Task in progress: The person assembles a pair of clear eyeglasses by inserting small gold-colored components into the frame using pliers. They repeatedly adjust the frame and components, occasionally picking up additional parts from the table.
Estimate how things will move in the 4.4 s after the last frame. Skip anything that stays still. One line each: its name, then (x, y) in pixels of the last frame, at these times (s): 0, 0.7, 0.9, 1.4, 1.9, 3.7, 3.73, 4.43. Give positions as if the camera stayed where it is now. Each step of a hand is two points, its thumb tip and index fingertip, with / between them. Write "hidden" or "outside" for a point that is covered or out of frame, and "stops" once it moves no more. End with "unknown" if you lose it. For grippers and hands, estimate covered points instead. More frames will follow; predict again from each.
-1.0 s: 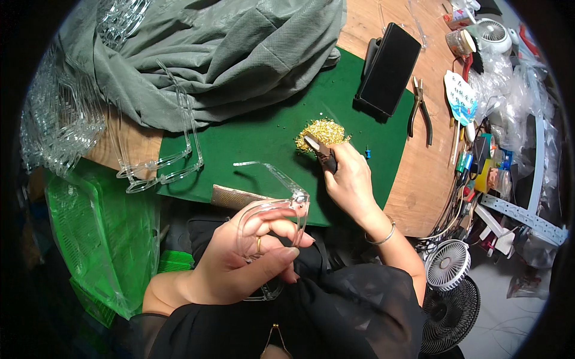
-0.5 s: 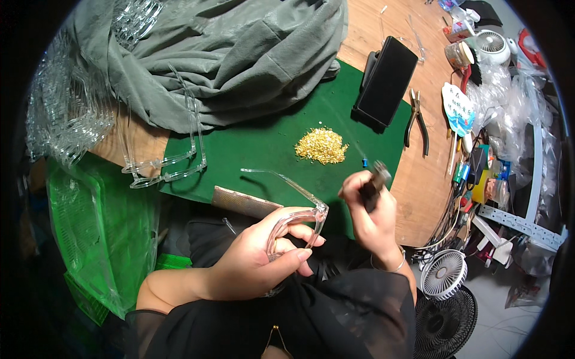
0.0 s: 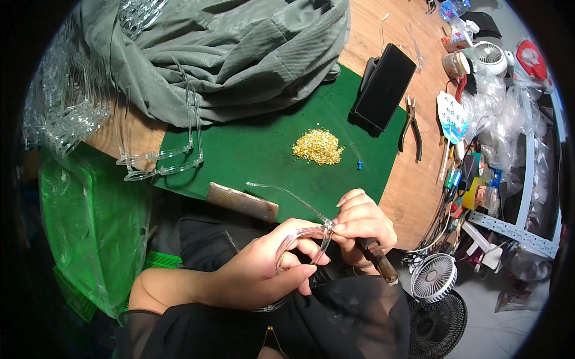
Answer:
clear eyeglass frame: (307, 232) (314, 244) (312, 241) (314, 247) (313, 245) (304, 239) (304, 240) (309, 250)
rusty brown pliers with padded jaw: (374, 253) (372, 248) (374, 252) (372, 252) (376, 260) (332, 256) (332, 257) (335, 249)
left hand: (314, 274)/(325, 232) (304, 274)/(319, 236) (306, 280)/(320, 240) (304, 279)/(320, 240) (305, 283)/(322, 244) (303, 274)/(306, 244) (302, 274)/(306, 244) (303, 279)/(311, 251)
right hand: (321, 236)/(335, 228) (321, 240)/(335, 233) (324, 239)/(338, 234) (327, 240)/(338, 234) (324, 248)/(337, 239) (311, 265)/(316, 268) (311, 265)/(315, 267) (327, 254)/(327, 238)

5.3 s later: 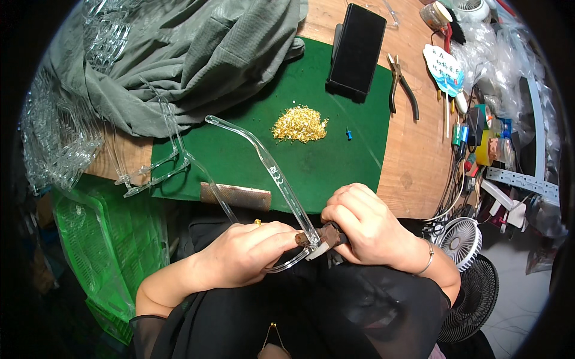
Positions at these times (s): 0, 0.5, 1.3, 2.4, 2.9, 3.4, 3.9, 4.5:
clear eyeglass frame: (301, 223) (301, 223) (256, 200) (263, 211) (211, 218) (263, 196) (283, 212) (291, 223)
rusty brown pliers with padded jaw: (331, 236) (329, 235) (323, 184) (301, 179) (317, 150) (322, 146) (354, 215) (356, 224)
left hand: (278, 253)/(305, 236) (282, 256)/(305, 238) (277, 253)/(290, 202) (280, 264)/(279, 202) (235, 261)/(220, 214) (282, 229)/(272, 175) (296, 235)/(294, 189) (297, 243)/(300, 202)
right hand: (329, 234)/(327, 217) (326, 233)/(333, 219) (309, 195)/(308, 179) (312, 187)/(306, 153) (318, 154)/(319, 144) (313, 156)/(317, 148) (296, 218)/(304, 211) (297, 232)/(305, 222)

